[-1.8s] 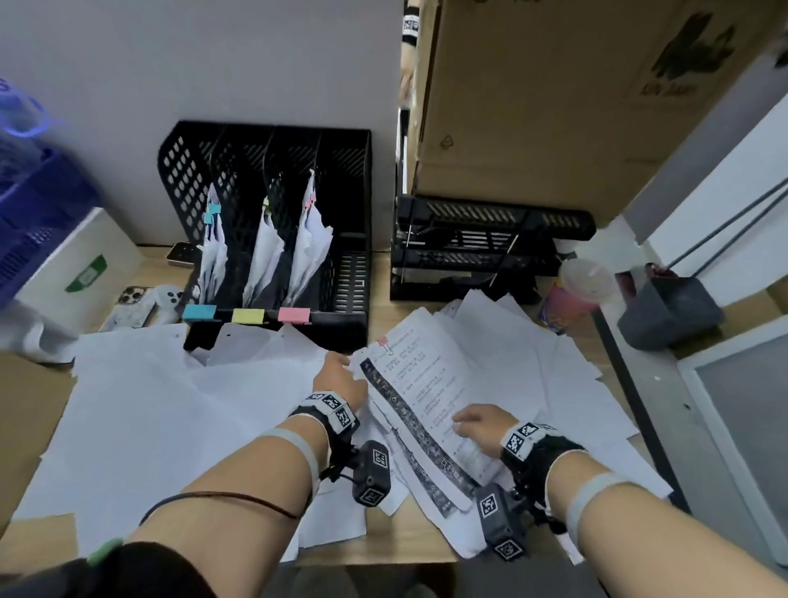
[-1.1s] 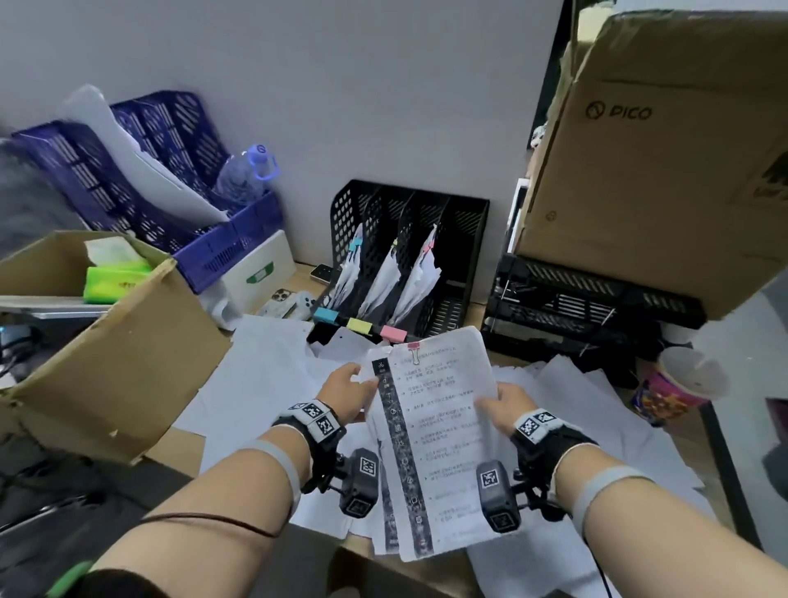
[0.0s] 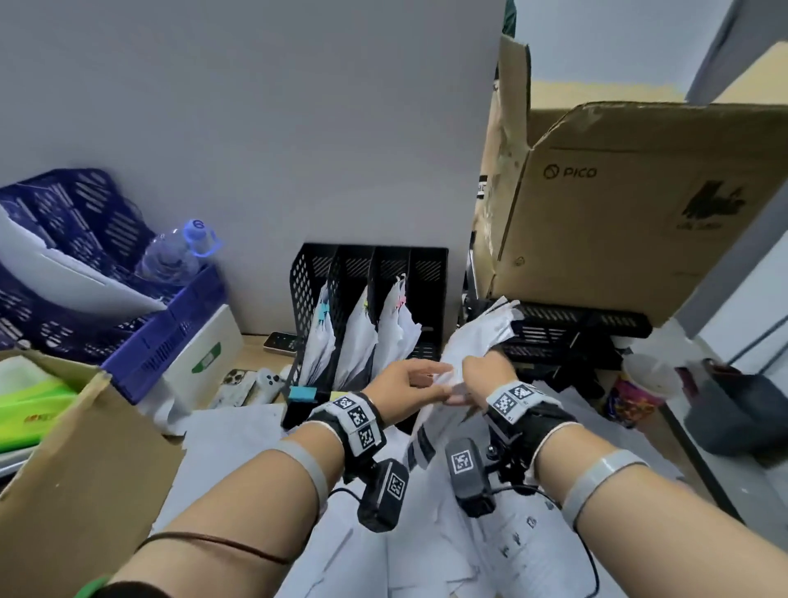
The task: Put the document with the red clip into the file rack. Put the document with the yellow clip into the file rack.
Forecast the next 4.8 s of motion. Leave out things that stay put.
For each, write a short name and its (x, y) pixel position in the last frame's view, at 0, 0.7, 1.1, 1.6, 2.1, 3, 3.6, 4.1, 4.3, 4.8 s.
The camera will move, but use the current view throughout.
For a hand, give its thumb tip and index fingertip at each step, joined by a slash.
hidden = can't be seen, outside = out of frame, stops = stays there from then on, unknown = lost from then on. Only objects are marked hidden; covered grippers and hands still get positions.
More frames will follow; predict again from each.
printed document with red clip: (465, 364) (410, 326) (400, 295) (392, 316) (389, 320) (397, 331) stops
printed document with yellow clip: (523, 543) (523, 543) (523, 543) (523, 543) (523, 543) (494, 500) (524, 557) (516, 554) (493, 527) (431, 499)
left hand: (451, 388)/(454, 371) (365, 380)/(376, 338) (360, 368)/(369, 335) (360, 372)/(368, 342) (371, 370)/(371, 335) (442, 469)/(440, 457) (466, 496)/(452, 483) (447, 478)/(455, 479) (422, 473)/(415, 453) (374, 482)/(377, 481)
right hand: (463, 361)/(464, 372) (419, 333)/(423, 333) (393, 314)/(393, 321) (380, 342)/(386, 347) (390, 353)/(395, 355) (503, 485)/(499, 491) (553, 530)/(562, 499) (545, 476)/(550, 482) (518, 450)/(521, 459) (455, 429)/(456, 428)

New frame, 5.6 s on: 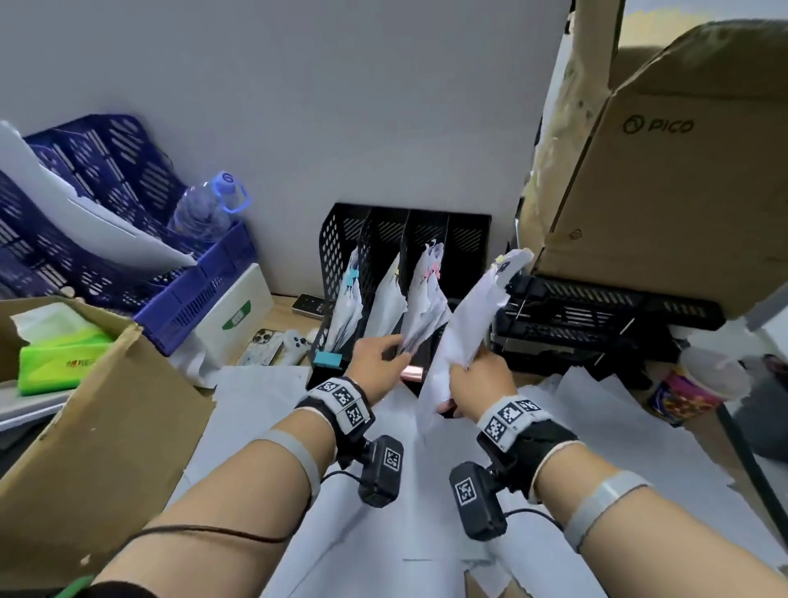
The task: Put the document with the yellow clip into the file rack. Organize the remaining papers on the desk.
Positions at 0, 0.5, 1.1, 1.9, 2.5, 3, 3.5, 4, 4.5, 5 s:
printed document with yellow clip: (468, 333) (437, 232) (382, 274) (373, 279) (388, 309) stops
stack of white sheets marked 2: (616, 432) (616, 432) (616, 432) (616, 432) (616, 432) (607, 493) (615, 495) (633, 505) (650, 510) (691, 548)
left hand: (412, 353)/(417, 347) (363, 347)/(365, 317) (349, 330)/(368, 309) (363, 332)/(375, 316) (467, 425)/(462, 426) (511, 482)/(492, 459) (541, 492)/(529, 478) (548, 496)/(550, 481) (574, 491)/(551, 459) (601, 503)/(581, 471)
right hand: (454, 361)/(454, 359) (423, 276)/(419, 287) (385, 284)/(388, 294) (364, 298)/(364, 306) (506, 421)/(501, 425) (654, 566)/(683, 548) (652, 525)/(674, 527) (666, 533)/(671, 532) (688, 550)/(674, 543) outside

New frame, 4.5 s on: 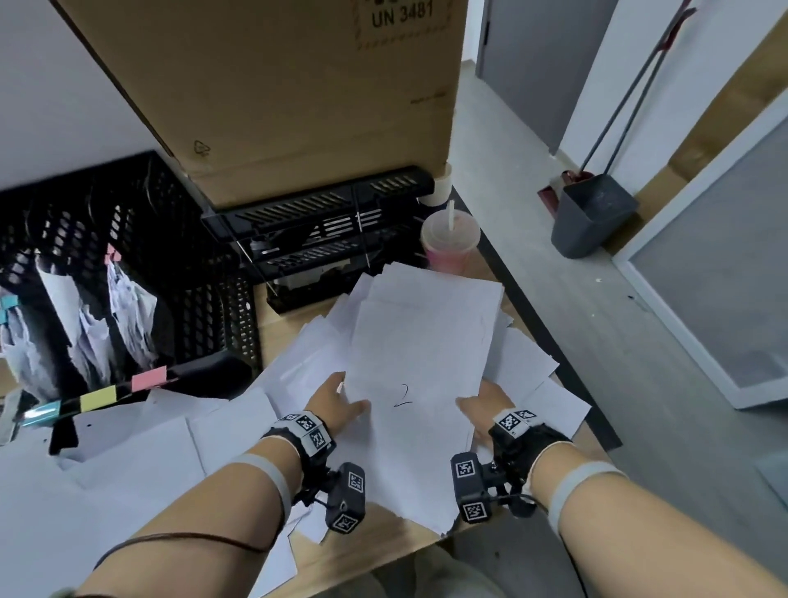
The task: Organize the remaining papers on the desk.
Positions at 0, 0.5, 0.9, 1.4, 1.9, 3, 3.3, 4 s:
stack of white sheets marked 2: (412, 395) (451, 408) (410, 420) (356, 391) (319, 384) (346, 352) (334, 343) (358, 316)
left hand: (368, 403)/(350, 380) (396, 399)/(382, 375) (379, 406)/(377, 400) (314, 406)/(327, 381) (275, 404)/(294, 382) (320, 346)/(302, 305) (320, 336)/(310, 307) (315, 336)/(313, 339)
right hand: (462, 403)/(457, 401) (503, 421)/(528, 409) (453, 442)/(453, 445) (409, 402)/(434, 386) (377, 379)/(402, 336) (409, 339)/(418, 308) (387, 216)/(416, 232) (442, 211)/(442, 224)

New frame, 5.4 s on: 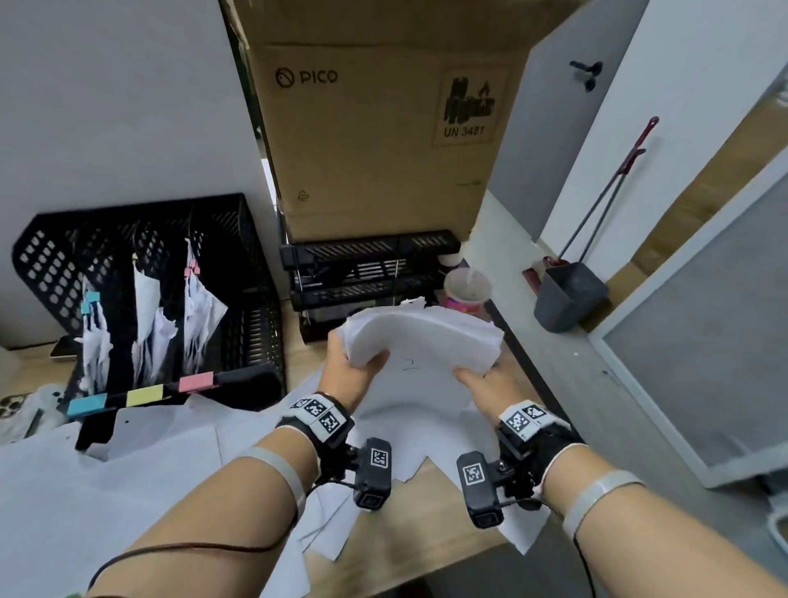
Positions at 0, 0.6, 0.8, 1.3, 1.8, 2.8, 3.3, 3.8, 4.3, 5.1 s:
stack of white sheets marked 2: (419, 364) (490, 386) (496, 414) (492, 385) (460, 352) (430, 287) (457, 331) (505, 402) (478, 368) (478, 368)
small stack of blank white sheets: hidden (373, 367) (373, 367) (373, 367) (373, 367) (373, 367) (373, 367) (391, 396) (385, 403) (385, 332)
left hand: (388, 351)/(375, 326) (416, 397)/(402, 406) (418, 428)/(403, 418) (419, 421)/(397, 408) (355, 394)/(340, 363) (390, 370)/(374, 337) (422, 364)/(424, 354) (351, 413)/(331, 382) (349, 403)/(320, 384) (329, 329)/(328, 310)
right hand: (459, 372)/(459, 359) (515, 364)/(511, 366) (511, 401)/(508, 396) (498, 400)/(486, 379) (479, 418)/(482, 415) (489, 352)/(486, 348) (502, 390)/(500, 388) (545, 426)/(559, 408) (422, 456)/(411, 432) (406, 355)/(427, 348)

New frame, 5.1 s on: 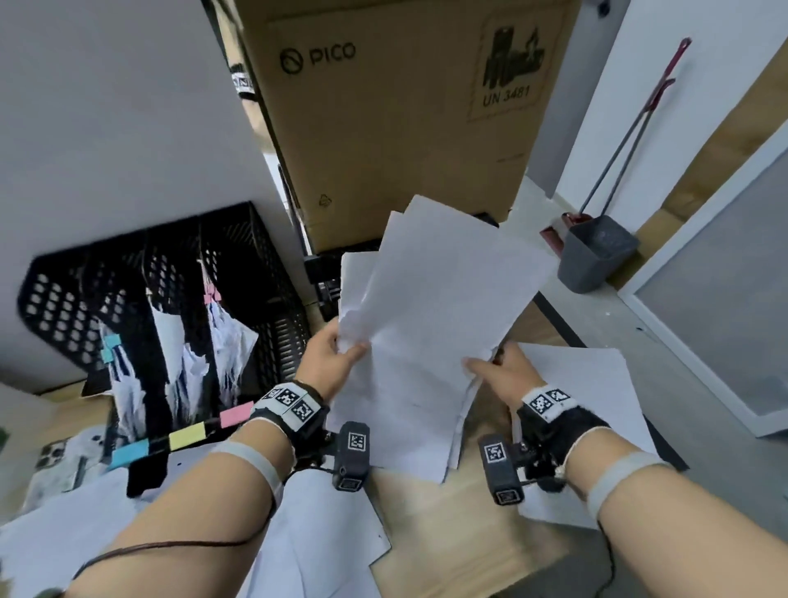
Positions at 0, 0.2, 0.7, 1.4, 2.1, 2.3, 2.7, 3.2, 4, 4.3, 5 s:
small stack of blank white sheets: (425, 333) (433, 269) (450, 362) (573, 430) (534, 417) (512, 393) stops
pile of loose blank white sheets: (74, 530) (74, 530) (74, 530) (74, 530) (74, 530) (74, 530) (74, 530) outside outside outside outside
left hand: (369, 342)/(364, 321) (372, 314)/(362, 291) (420, 367)/(402, 348) (529, 420)/(529, 409) (516, 423)/(486, 394) (441, 432)/(430, 416) (214, 595)/(214, 572) outside outside outside outside
right hand: (459, 362)/(477, 349) (480, 304)/(483, 318) (501, 383)/(499, 351) (650, 433)/(636, 416) (580, 416)/(587, 387) (505, 418)/(496, 393) (344, 529)/(334, 524) (220, 595)/(225, 553) outside (274, 575)/(304, 559) (246, 583)/(260, 571)

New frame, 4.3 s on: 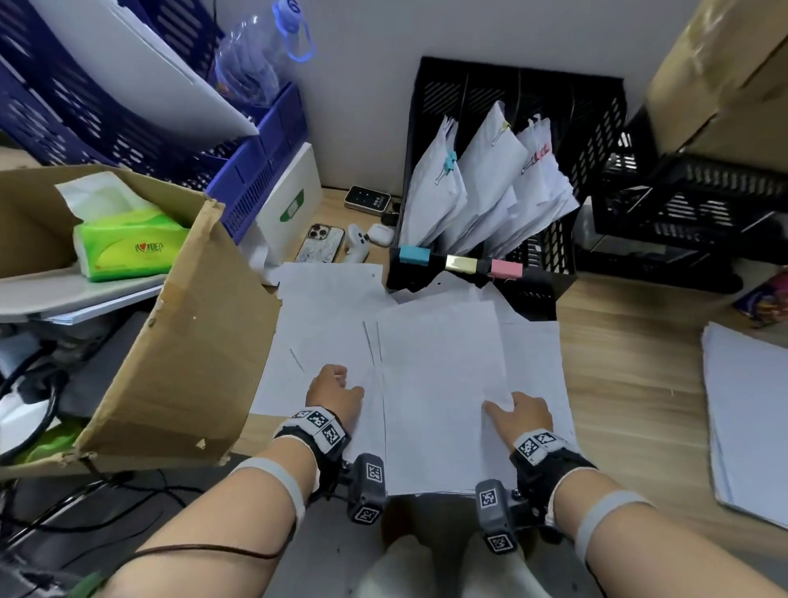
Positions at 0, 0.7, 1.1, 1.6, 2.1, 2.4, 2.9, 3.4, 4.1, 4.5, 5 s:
pile of loose blank white sheets: (437, 395) (423, 401) (469, 408) (454, 419) (447, 425) (453, 439) (431, 409) (424, 348) (410, 341) (393, 408) (419, 404)
left hand: (357, 388)/(344, 373) (375, 399)/(381, 378) (356, 392)/(368, 381) (366, 398)/(367, 385) (368, 414)/(365, 410) (366, 411)/(368, 407) (355, 410)/(375, 405) (361, 339)/(359, 353) (376, 343)/(364, 332) (333, 403)/(316, 395) (326, 402)/(309, 392)
right hand: (487, 404)/(504, 410) (464, 397)/(471, 396) (536, 371)/(513, 367) (475, 373)/(460, 363) (474, 380)/(446, 358) (472, 403)/(454, 386) (443, 362)/(426, 358) (470, 311)/(442, 265) (460, 358)/(450, 338) (437, 378)/(433, 372) (457, 363)/(448, 353)

